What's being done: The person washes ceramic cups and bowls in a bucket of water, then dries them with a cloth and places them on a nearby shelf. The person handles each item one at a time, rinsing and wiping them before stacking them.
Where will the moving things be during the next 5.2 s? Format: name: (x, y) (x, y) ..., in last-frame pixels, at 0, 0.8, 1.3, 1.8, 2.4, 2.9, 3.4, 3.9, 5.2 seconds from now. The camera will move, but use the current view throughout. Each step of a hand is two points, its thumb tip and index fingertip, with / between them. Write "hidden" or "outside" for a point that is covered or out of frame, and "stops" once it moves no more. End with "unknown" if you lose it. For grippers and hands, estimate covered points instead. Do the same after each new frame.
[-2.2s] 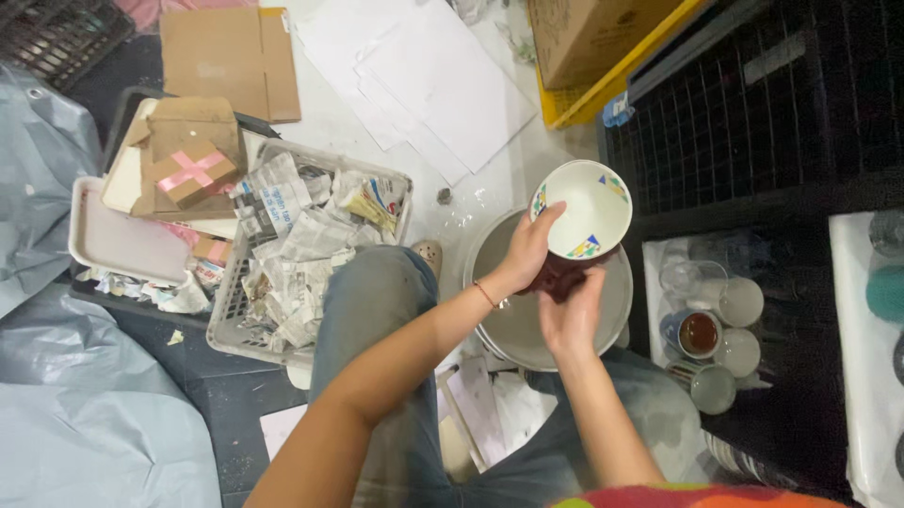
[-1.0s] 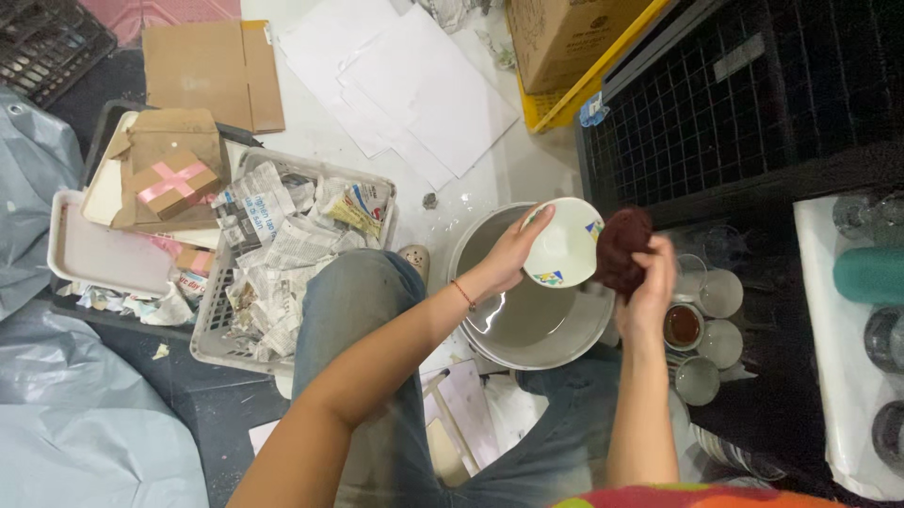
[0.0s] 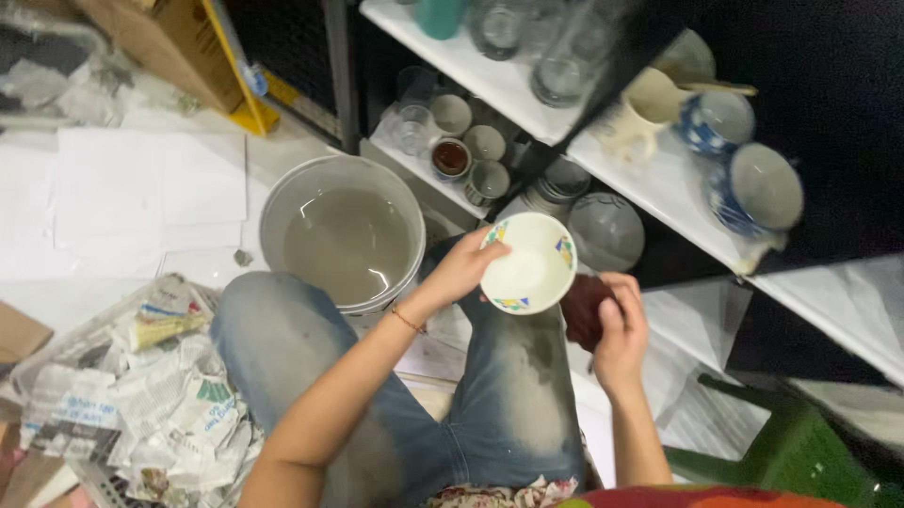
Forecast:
small white bowl with colorful pattern: (527, 262) (811, 241) (819, 199) (788, 206) hidden hidden hidden hidden hidden
maroon cloth: (585, 310) (766, 319) (784, 274) (765, 311) (499, 315) (334, 259) (307, 201) (320, 241) (320, 241)
large white bowl with blue pattern: (606, 231) (606, 231) (606, 231) (606, 231) (606, 231) (606, 231) (606, 231) (606, 231) (654, 218)
left hand: (510, 248)/(522, 240) (769, 224)/(765, 210) (778, 194)/(772, 173) (774, 216)/(749, 176) (500, 319)/(501, 268) (331, 274)/(303, 227) (294, 210)/(292, 192) (352, 223)/(354, 195) (658, 245)/(649, 234)
right hand: (598, 298)/(599, 289) (803, 302)/(815, 302) (813, 254)/(826, 252) (777, 294)/(810, 285) (513, 312)/(506, 273) (350, 234)/(354, 231) (324, 222)/(319, 195) (355, 229)/(349, 212) (613, 238)/(590, 231)

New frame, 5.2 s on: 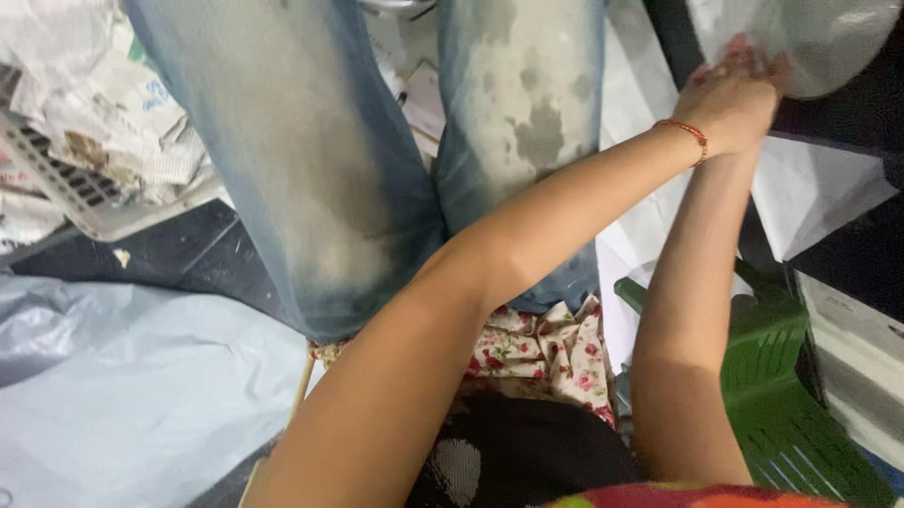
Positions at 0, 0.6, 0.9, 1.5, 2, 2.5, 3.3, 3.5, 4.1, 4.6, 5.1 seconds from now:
large white bowl with blue pattern: (816, 37) (736, 131) (765, 130) outside outside outside outside outside outside (352, 3) outside
left hand: (772, 85)/(768, 57) (763, 75)/(717, 79) (767, 111)/(739, 57) outside outside outside/(307, 4) outside outside outside outside outside
right hand: (728, 64)/(695, 34) (693, 175)/(683, 172) (693, 215)/(686, 224) (370, 70)/outside outside outside (342, 41)/outside (361, 14)/outside outside outside outside

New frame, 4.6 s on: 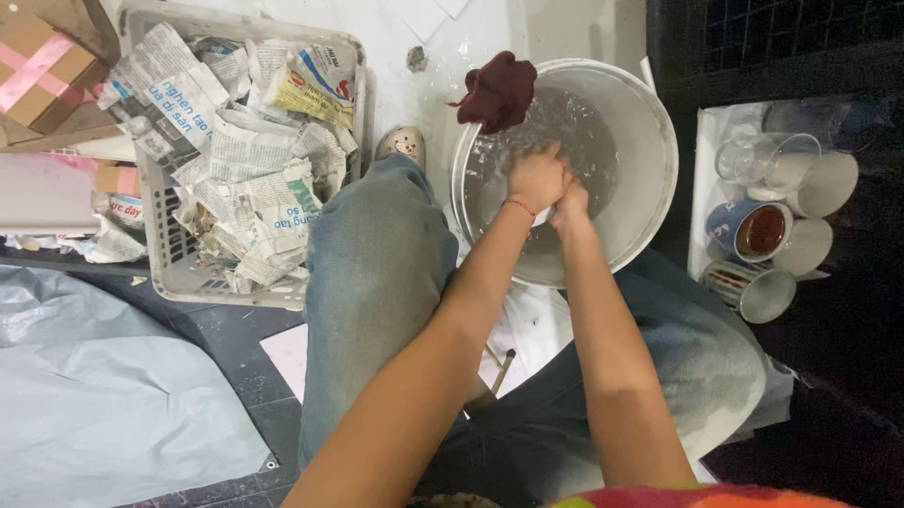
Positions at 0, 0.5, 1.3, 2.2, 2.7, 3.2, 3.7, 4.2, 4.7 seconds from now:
maroon cloth: (496, 92) (496, 92) (496, 92) (496, 92) (496, 92) (496, 92) (496, 92) (487, 85) (570, 250)
large white bowl with blue pattern: (544, 190) (559, 166) (554, 173) (536, 145) (546, 170) (572, 177) (607, 164) (617, 129) (607, 125)
left hand: (564, 172)/(560, 169) (538, 145)/(527, 141) (552, 142)/(525, 134) (527, 144)/(504, 146) (530, 148)/(517, 141) (576, 181)/(606, 159) (548, 170)/(563, 101) (561, 132)/(571, 61) (570, 101)/(552, 49)
right hand: (574, 160)/(552, 159) (598, 167)/(574, 161) (583, 146)/(565, 170) (516, 193)/(520, 185) (520, 225)/(516, 195) (541, 242)/(547, 221) (568, 247)/(572, 230) (469, 124)/(483, 116) (613, 242)/(619, 222)

